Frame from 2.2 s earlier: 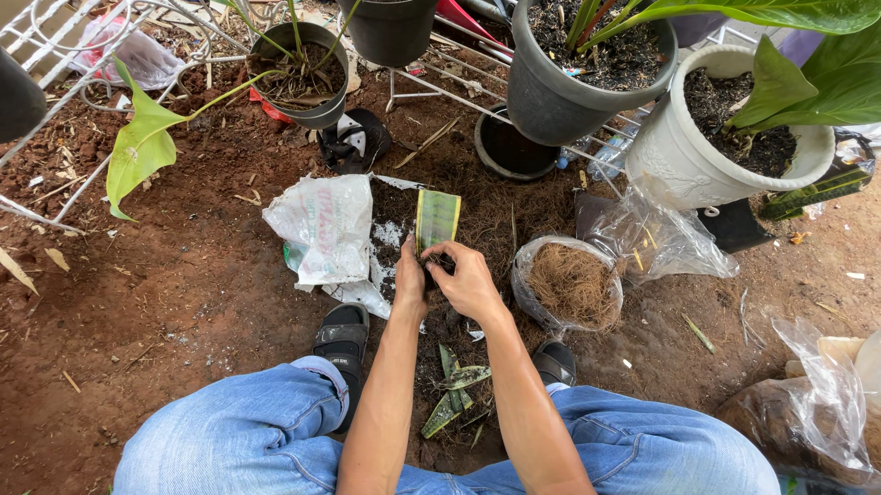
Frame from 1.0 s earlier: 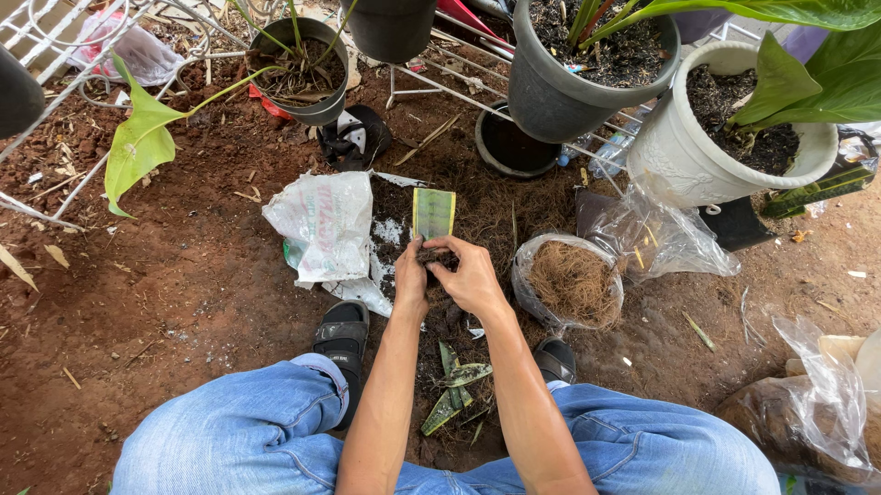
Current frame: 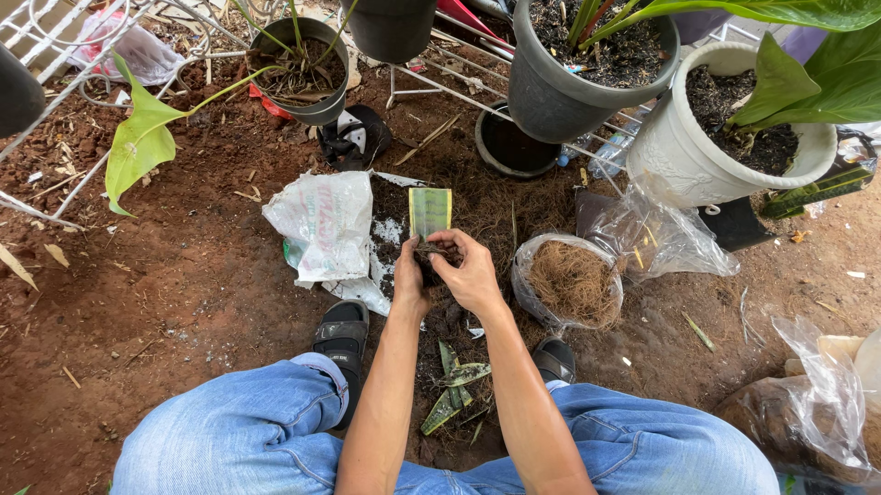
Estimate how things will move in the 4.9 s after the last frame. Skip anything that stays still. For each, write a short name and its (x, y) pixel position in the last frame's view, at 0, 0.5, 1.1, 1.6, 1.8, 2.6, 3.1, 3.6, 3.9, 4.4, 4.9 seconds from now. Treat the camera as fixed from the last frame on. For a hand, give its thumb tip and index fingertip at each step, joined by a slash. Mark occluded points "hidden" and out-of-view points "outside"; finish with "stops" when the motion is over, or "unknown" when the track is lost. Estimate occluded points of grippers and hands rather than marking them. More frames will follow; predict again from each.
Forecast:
left hand: (411, 242)/(430, 241) (397, 236)/(419, 232) (397, 233)/(416, 230) (420, 227)/(431, 229) (412, 226)/(431, 228) (392, 227)/(429, 235) (394, 232)/(431, 239) (399, 233)/(434, 245) (393, 232)/(429, 236) (387, 232)/(428, 236) (376, 234)/(424, 235)
right hand: (434, 257)/(431, 242) (431, 261)/(429, 246) (426, 262)/(429, 253) (430, 266)/(449, 236) (426, 266)/(442, 232) (422, 259)/(424, 240) stops

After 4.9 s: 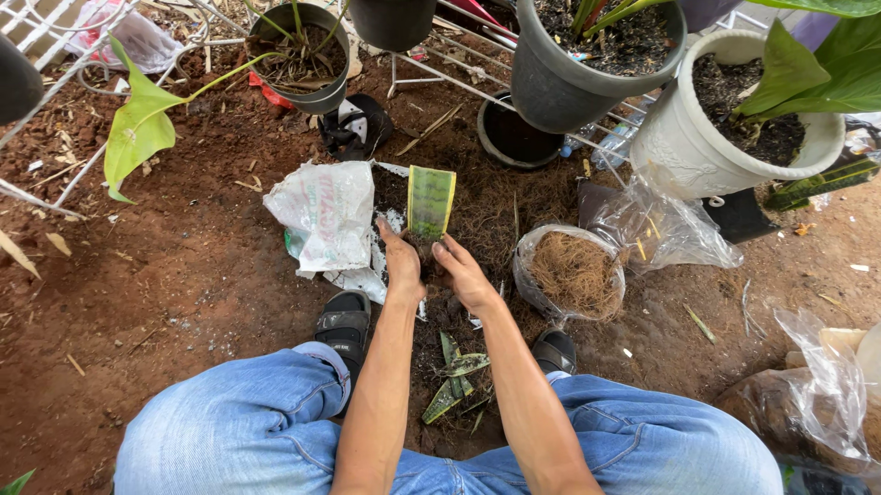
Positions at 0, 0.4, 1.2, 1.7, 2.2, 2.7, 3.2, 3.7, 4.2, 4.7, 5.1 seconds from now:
snake plant leaf cutting with soil ball: (429, 212) (435, 213) (476, 223) (475, 224) (486, 231) (490, 226) (464, 219) (487, 226) (486, 217) (481, 216) (477, 215)
left hand: (378, 223)/(425, 225) (390, 220)/(430, 223) (442, 228)/(463, 225) (435, 228)/(433, 212) (436, 234)/(419, 222) (414, 233)/(410, 219) (408, 234)/(415, 226) (401, 234)/(417, 236) stops
right hand: (434, 248)/(429, 233) (435, 244)/(434, 226) (452, 234)/(448, 216) (447, 241)/(436, 237) (455, 234)/(449, 241) (460, 228)/(458, 240) (452, 239)/(451, 231) (472, 233)/(462, 230) (473, 225)/(455, 226) (455, 231)/(451, 230) (453, 236)/(450, 223)

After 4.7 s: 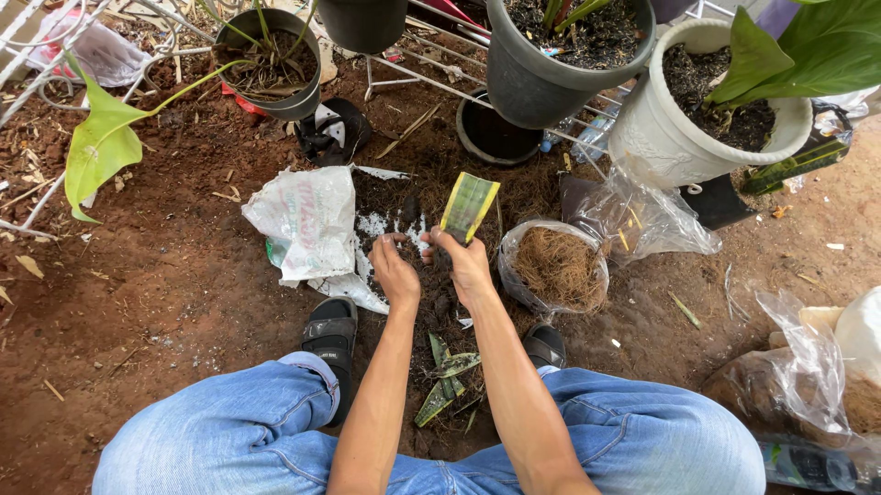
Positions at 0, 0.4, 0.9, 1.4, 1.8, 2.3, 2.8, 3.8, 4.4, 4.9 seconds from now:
snake plant leaf cutting with soil ball: (463, 216) (459, 216) (444, 222) (462, 223) (474, 221) (473, 223) (461, 222) (468, 219) (481, 217) (494, 217)
left hand: (383, 242)/(402, 242) (381, 241)/(404, 243) (383, 239)/(406, 245) (387, 237)/(412, 245) (390, 236)/(415, 242) (414, 232)/(437, 241) (422, 237)/(451, 248) (432, 241)/(449, 250) stops
right hand: (438, 232)/(434, 231) (436, 238)/(433, 225) (420, 247)/(424, 222) (427, 243)/(426, 237) (435, 237)/(431, 218) (441, 238)/(438, 228) (447, 242)/(427, 233) (455, 233)/(433, 233) (465, 227)/(450, 223) (478, 221)/(462, 216)

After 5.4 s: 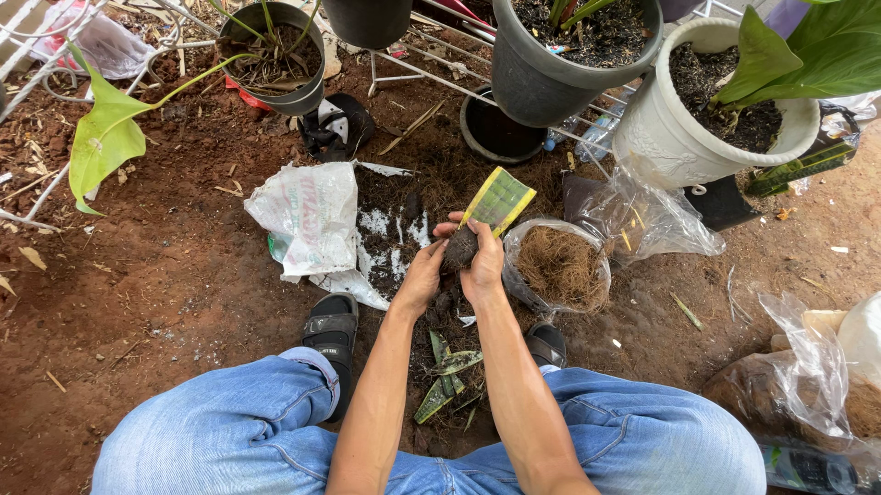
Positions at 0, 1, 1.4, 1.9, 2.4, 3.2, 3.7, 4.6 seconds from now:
left hand: (445, 242)/(460, 242) (439, 237)/(449, 238) (434, 232)/(445, 229) (438, 239)/(445, 238) stops
right hand: (475, 220)/(455, 214) (459, 227)/(440, 231) (462, 226)/(442, 227) (462, 226)/(442, 227) (469, 223)/(447, 223) (466, 224)/(443, 227) (471, 223)/(450, 222) (472, 222)/(452, 223)

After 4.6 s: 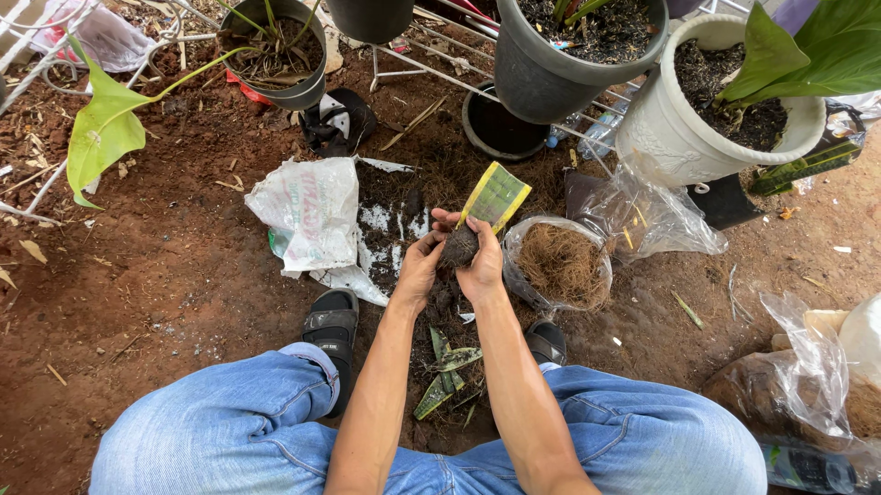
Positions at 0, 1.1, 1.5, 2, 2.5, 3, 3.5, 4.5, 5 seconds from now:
snake plant leaf cutting with soil ball: (486, 212) (490, 212) (483, 212) (483, 213) (479, 213) (477, 212) (475, 214) (484, 214) (504, 220)
right hand: (473, 219)/(453, 219) (477, 219)/(459, 216) (472, 219)/(453, 219) (472, 217)/(452, 219) (468, 219)/(445, 218) (465, 220)/(442, 218) (460, 222)/(437, 220) (467, 219)/(446, 215) (489, 221)/(474, 213)

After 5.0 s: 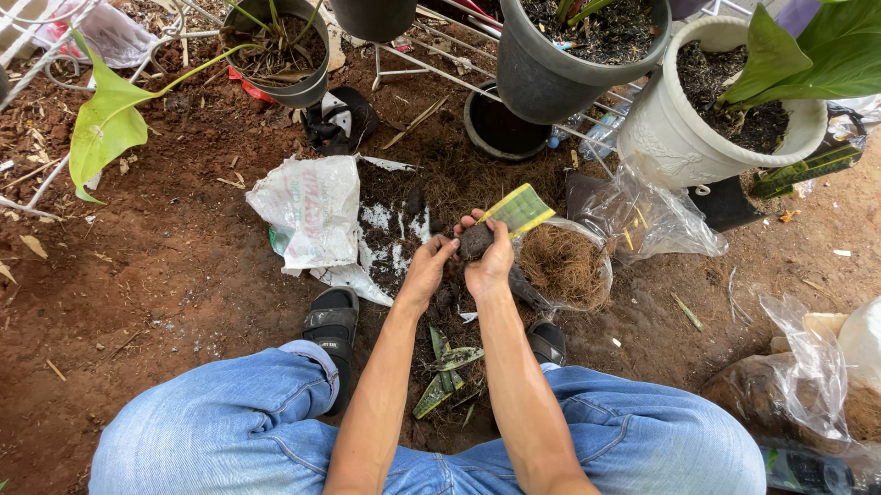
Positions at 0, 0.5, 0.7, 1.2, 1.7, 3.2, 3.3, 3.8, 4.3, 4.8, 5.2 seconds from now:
snake plant leaf cutting with soil ball: (505, 220) (508, 222) (509, 224) (506, 223) (503, 224) (506, 222) (506, 221) (505, 224) (510, 227) (513, 233) (512, 237)
right hand: (490, 220)/(475, 213) (488, 218)/(481, 211) (489, 219)/(482, 213) (489, 218)/(479, 213) (487, 219)/(478, 214) (489, 219)/(480, 213) (490, 219)/(480, 213) (488, 219)/(479, 214) (494, 220)/(484, 215) (500, 225)/(491, 219) (504, 224)/(496, 220)

